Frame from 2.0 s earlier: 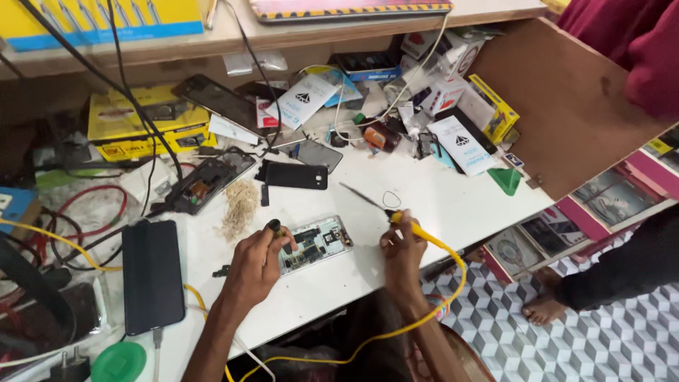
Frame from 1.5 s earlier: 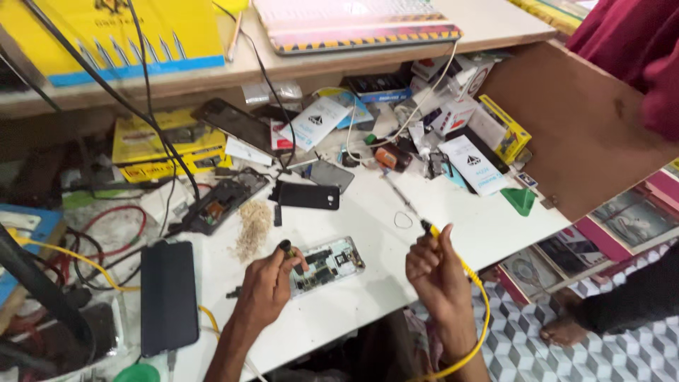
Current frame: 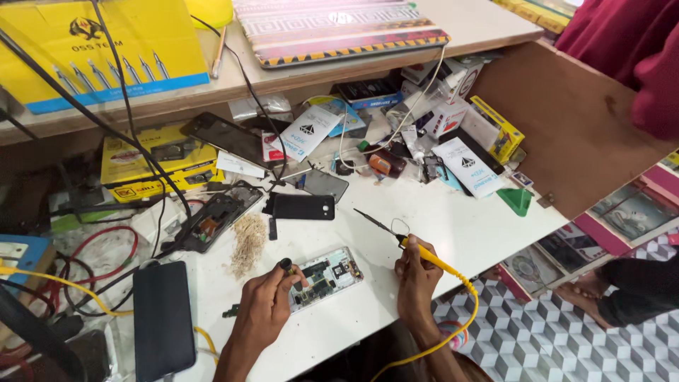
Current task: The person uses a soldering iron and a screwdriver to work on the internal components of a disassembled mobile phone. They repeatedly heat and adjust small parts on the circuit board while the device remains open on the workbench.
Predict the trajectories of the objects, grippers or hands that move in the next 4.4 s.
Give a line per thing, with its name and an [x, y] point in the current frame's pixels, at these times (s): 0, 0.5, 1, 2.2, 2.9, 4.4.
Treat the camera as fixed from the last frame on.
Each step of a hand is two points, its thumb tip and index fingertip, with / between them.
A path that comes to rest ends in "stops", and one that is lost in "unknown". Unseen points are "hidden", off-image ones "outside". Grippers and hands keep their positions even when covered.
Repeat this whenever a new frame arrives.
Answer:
yellow soldering iron: [415, 247] [466, 244] hidden [422, 212] [528, 220] [405, 254]
opened phone with exposed circuit board: [324, 277] [323, 280] [319, 285] [321, 287] stops
right hand: [413, 239]/[406, 241] [465, 236]/[460, 236] [632, 218]/[621, 220] [430, 194]/[413, 209] [536, 197]/[517, 202] [399, 245]/[403, 241]

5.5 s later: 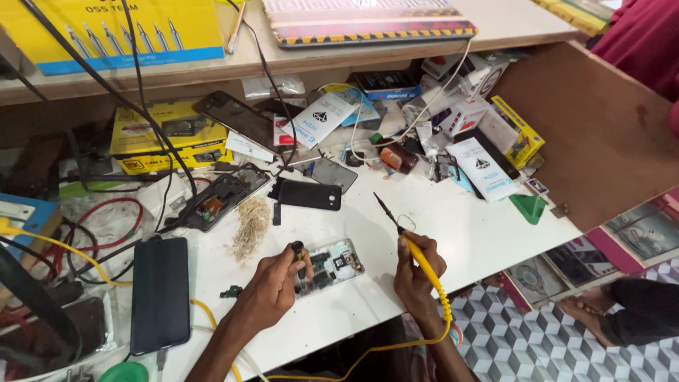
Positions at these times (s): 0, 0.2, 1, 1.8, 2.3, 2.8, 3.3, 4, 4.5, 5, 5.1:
yellow soldering iron: [412, 247] [414, 246] [407, 263] [405, 257] [453, 234] [416, 228] [405, 233] [396, 250] [398, 252] [417, 241] [433, 249]
right hand: [402, 237]/[407, 235] [406, 240]/[411, 235] [394, 244]/[397, 247] [395, 242]/[398, 247] [455, 243]/[461, 232] [405, 227]/[415, 220] [396, 230]/[402, 225] [389, 240]/[390, 240] [388, 241]/[388, 242] [409, 239]/[414, 234] [435, 256]/[436, 239]

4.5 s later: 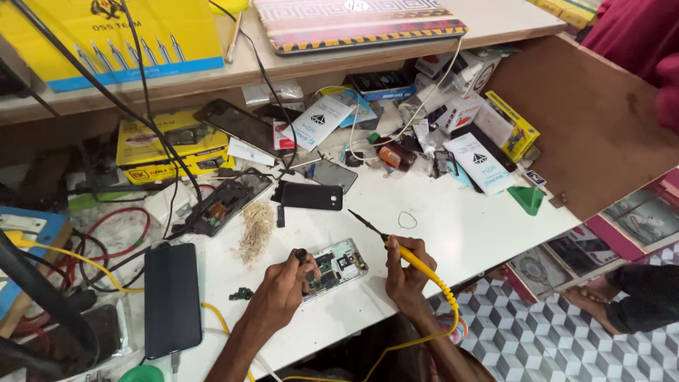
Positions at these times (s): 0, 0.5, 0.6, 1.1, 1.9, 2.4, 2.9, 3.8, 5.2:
yellow soldering iron: [402, 250] [420, 239] [436, 247] [608, 186] [530, 237] [541, 236] [589, 244] [657, 299] [412, 242]
left hand: [299, 270]/[309, 261] [296, 274]/[307, 262] [296, 275]/[307, 262] [295, 281]/[305, 264] [298, 278]/[302, 251] [293, 278]/[304, 265] [294, 276]/[301, 265] [293, 275]/[299, 273] [293, 271]/[303, 264]
right hand: [393, 240]/[393, 241] [413, 237]/[417, 232] [439, 253]/[439, 237] [608, 192]/[624, 169] [544, 218]/[533, 225] [561, 219]/[546, 227] [612, 235]/[569, 235] [647, 278]/[622, 264] [411, 238]/[405, 237]

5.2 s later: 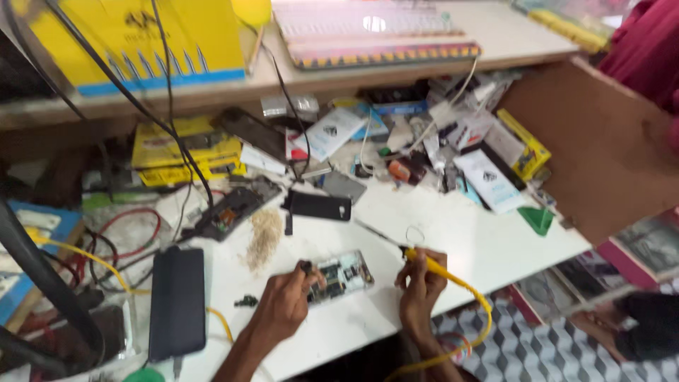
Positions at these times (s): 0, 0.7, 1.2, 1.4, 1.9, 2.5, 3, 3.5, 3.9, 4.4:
yellow soldering iron: [422, 260] [417, 272] [412, 273] [421, 274] [416, 276] [410, 269] [408, 274] [410, 276] [422, 262] [427, 262]
left hand: [304, 282]/[314, 275] [305, 271]/[311, 260] [305, 269]/[312, 273] [302, 270]/[311, 269] [311, 270]/[315, 274] [308, 269]/[315, 274] [312, 268]/[317, 273] [309, 274]/[316, 277] stops
right hand: [421, 256]/[415, 255] [423, 253]/[419, 266] [414, 254]/[414, 268] [427, 258]/[424, 269] [421, 256]/[422, 274] [417, 249]/[414, 266] [411, 251]/[414, 268] [414, 257]/[411, 277] [431, 255]/[417, 254] [423, 259]/[421, 256]

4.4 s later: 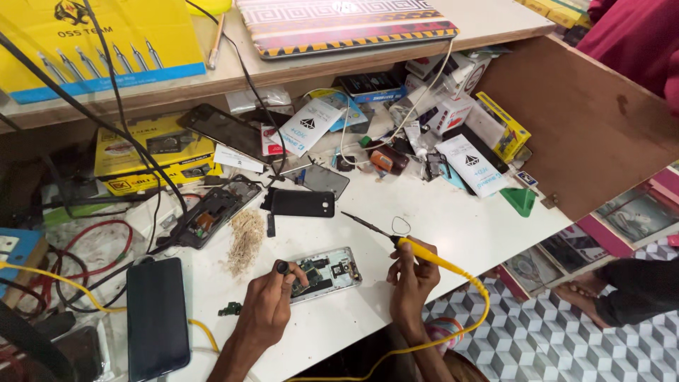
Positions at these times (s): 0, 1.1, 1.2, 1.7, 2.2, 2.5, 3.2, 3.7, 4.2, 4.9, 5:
yellow soldering iron: [412, 247] [385, 262] [384, 262] [382, 268] [375, 280] [375, 277] [400, 261] [402, 257] [397, 267] [392, 270] [390, 272]
small black-capped screwdriver: [283, 271] [277, 265] [278, 264] [281, 264] [276, 268] [274, 260] [274, 264] [280, 267] [273, 262] [281, 258] [281, 259]
left hand: [289, 273]/[297, 276] [283, 270]/[293, 271] [282, 272]/[293, 274] [282, 269]/[293, 272] [283, 266]/[293, 269] [278, 267]/[288, 271] [281, 266]/[292, 271] [286, 271]/[297, 275] [281, 270]/[290, 269] [283, 266]/[291, 255] [284, 266]/[288, 250]
right hand: [408, 244]/[405, 241] [370, 255]/[380, 240] [369, 258]/[379, 244] [366, 258]/[380, 249] [359, 259]/[374, 251] [361, 262]/[375, 257] [389, 256]/[397, 246] [391, 247]/[391, 249] [387, 256]/[390, 259] [399, 257]/[396, 265] [395, 258]/[393, 266]

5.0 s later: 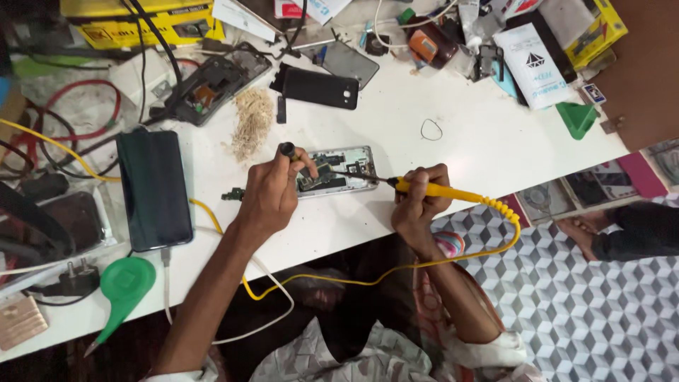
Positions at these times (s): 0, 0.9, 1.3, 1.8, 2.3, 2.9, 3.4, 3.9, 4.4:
small black-capped screwdriver: [291, 154] [295, 155] [296, 155] [294, 154] [290, 155] [281, 152] [285, 148] [300, 164] [290, 155]
left hand: [294, 162]/[299, 144] [295, 163]/[291, 130] [294, 163]/[300, 136] [298, 164]/[301, 148] [295, 164]/[299, 155] [290, 164]/[300, 154] [293, 161]/[298, 160] [304, 173]/[313, 174] [290, 166]/[302, 147]
right hand: [424, 172]/[418, 180] [419, 170]/[410, 179] [419, 173]/[409, 182] [421, 173]/[411, 182] [429, 173]/[416, 182] [430, 179]/[416, 187] [437, 182]/[424, 191] stops

